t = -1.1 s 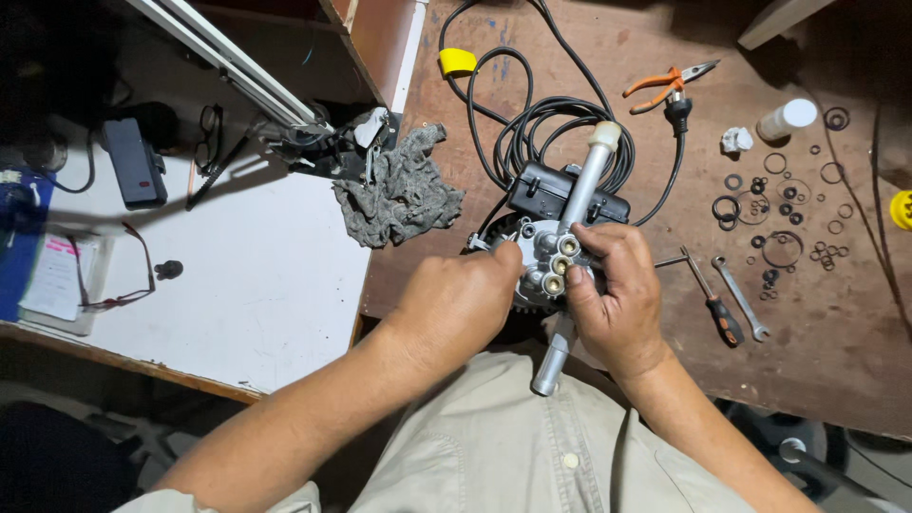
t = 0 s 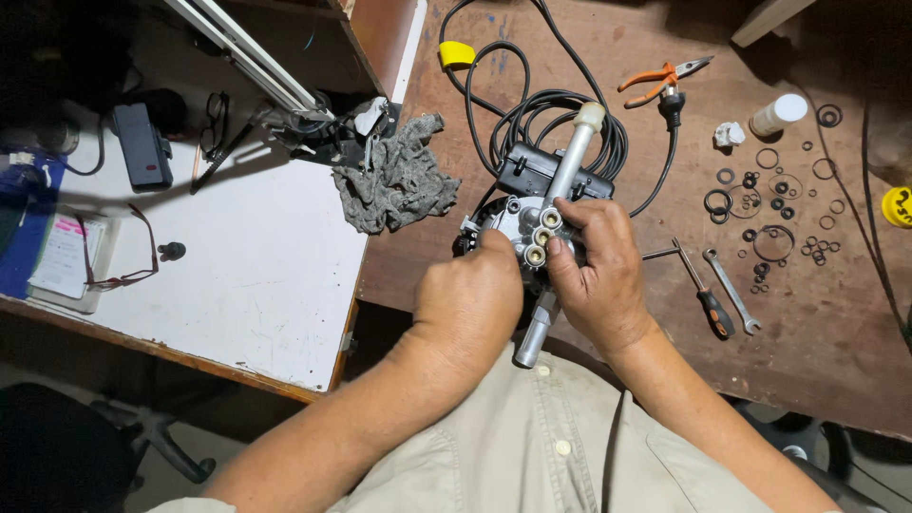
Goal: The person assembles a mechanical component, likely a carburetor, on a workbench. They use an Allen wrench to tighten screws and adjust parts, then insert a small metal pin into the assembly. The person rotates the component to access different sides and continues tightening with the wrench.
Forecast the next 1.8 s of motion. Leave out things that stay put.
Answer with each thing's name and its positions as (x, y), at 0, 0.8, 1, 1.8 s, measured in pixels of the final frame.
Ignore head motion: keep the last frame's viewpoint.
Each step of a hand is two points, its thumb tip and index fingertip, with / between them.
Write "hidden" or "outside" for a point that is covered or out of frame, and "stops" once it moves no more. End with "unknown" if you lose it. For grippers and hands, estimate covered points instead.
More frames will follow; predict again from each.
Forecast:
left hand: (491, 263)/(491, 261) (475, 244)/(484, 244) (475, 241)/(483, 243) (495, 227)/(480, 229)

